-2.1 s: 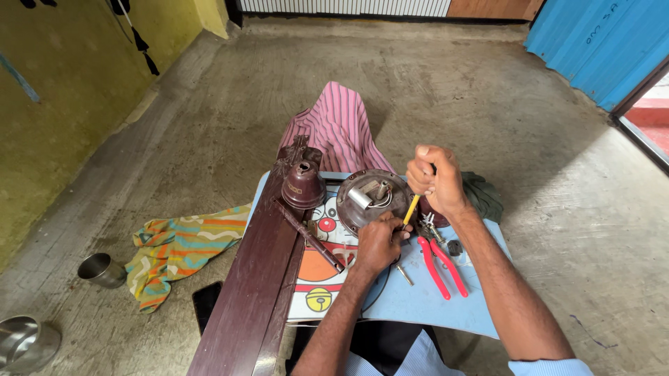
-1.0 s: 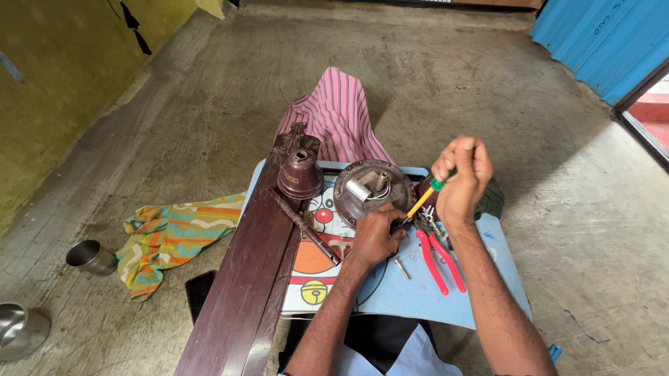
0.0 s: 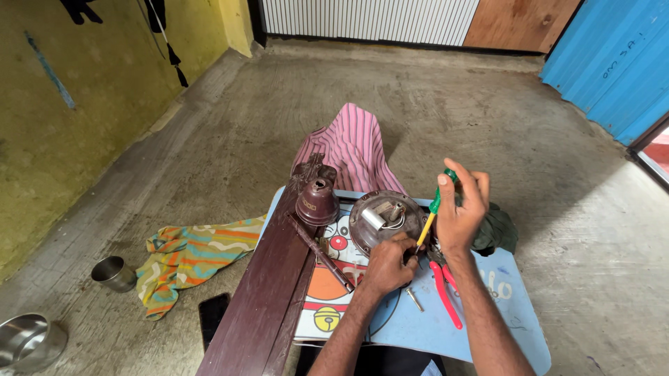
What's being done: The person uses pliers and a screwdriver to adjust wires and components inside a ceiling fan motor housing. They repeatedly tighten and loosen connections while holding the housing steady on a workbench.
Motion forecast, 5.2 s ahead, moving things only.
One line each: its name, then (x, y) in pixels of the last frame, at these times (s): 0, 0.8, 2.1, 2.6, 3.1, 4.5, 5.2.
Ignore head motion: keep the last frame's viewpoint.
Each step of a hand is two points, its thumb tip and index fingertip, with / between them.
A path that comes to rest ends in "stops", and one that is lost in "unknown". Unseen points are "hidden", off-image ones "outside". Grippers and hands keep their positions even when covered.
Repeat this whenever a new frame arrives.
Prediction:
right hand: (441, 175)/(449, 161) (438, 193)/(446, 179) (450, 196)/(455, 178) (447, 193)/(455, 175) (443, 199)/(457, 178) (439, 195)/(453, 176) (436, 197)/(452, 178)

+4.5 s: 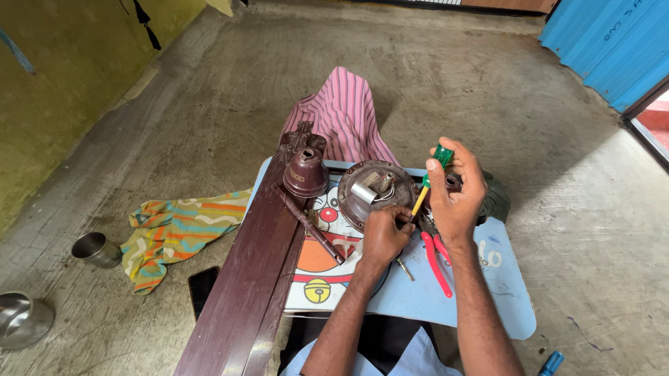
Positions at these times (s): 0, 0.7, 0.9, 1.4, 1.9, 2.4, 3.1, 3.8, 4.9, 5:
green-handled screwdriver with yellow shaft: (429, 182) (426, 187) (436, 186) (438, 189) (443, 185) (445, 181) (467, 187) (472, 188) (447, 197) (440, 201)
right hand: (430, 162)/(445, 141) (427, 164)/(444, 144) (443, 157)/(463, 145) (445, 167)/(469, 145) (449, 178)/(494, 154) (435, 186)/(442, 171) (460, 191)/(474, 168) (465, 190)/(477, 170) (442, 203)/(451, 183) (433, 206)/(443, 188)

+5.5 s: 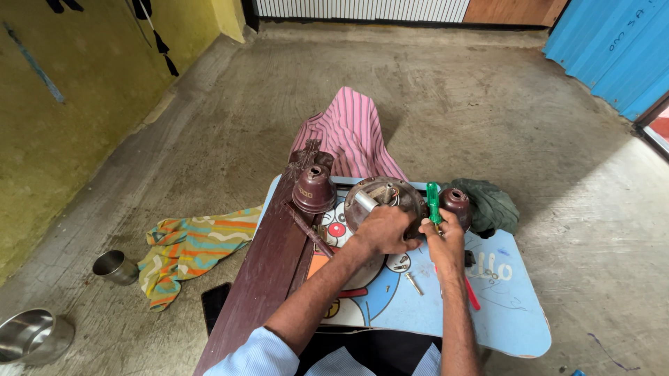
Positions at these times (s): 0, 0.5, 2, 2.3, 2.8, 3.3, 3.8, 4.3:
green-handled screwdriver with yellow shaft: (436, 220) (435, 220) (450, 211) (450, 213) (449, 212) (451, 213) (479, 218) (434, 232)
small metal screw: hidden hidden (420, 219) (419, 222) (419, 224) (417, 216) (408, 163) (371, 194)
left hand: (417, 245)/(406, 228) (415, 241)/(407, 229) (413, 220)/(421, 228) (413, 223)/(420, 230) (412, 227)/(419, 227) (409, 222)/(416, 222) (402, 171)/(405, 169) (369, 199)/(371, 195)
right hand: (424, 222)/(434, 210) (423, 221)/(428, 212) (425, 221)/(441, 194) (424, 224)/(441, 195) (425, 223)/(439, 193) (439, 209)/(438, 199) (474, 207)/(471, 215) (410, 211)/(412, 202)

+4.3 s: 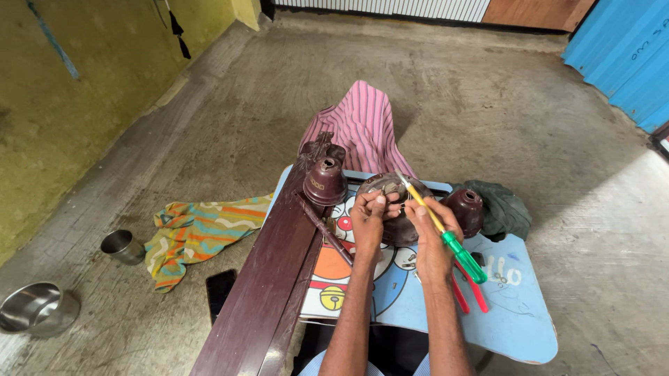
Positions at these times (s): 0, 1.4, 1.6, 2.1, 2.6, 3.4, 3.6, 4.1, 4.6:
green-handled screwdriver with yellow shaft: (445, 233) (433, 251) (432, 253) (432, 254) (432, 254) (433, 253) (433, 253) (431, 256) (437, 255)
right hand: (423, 211)/(425, 201) (408, 222)/(416, 225) (407, 222)/(417, 226) (406, 223)/(416, 227) (405, 224)/(415, 227) (408, 222)/(417, 226) (408, 223)/(417, 226) (404, 226)/(413, 229) (414, 222)/(422, 227)

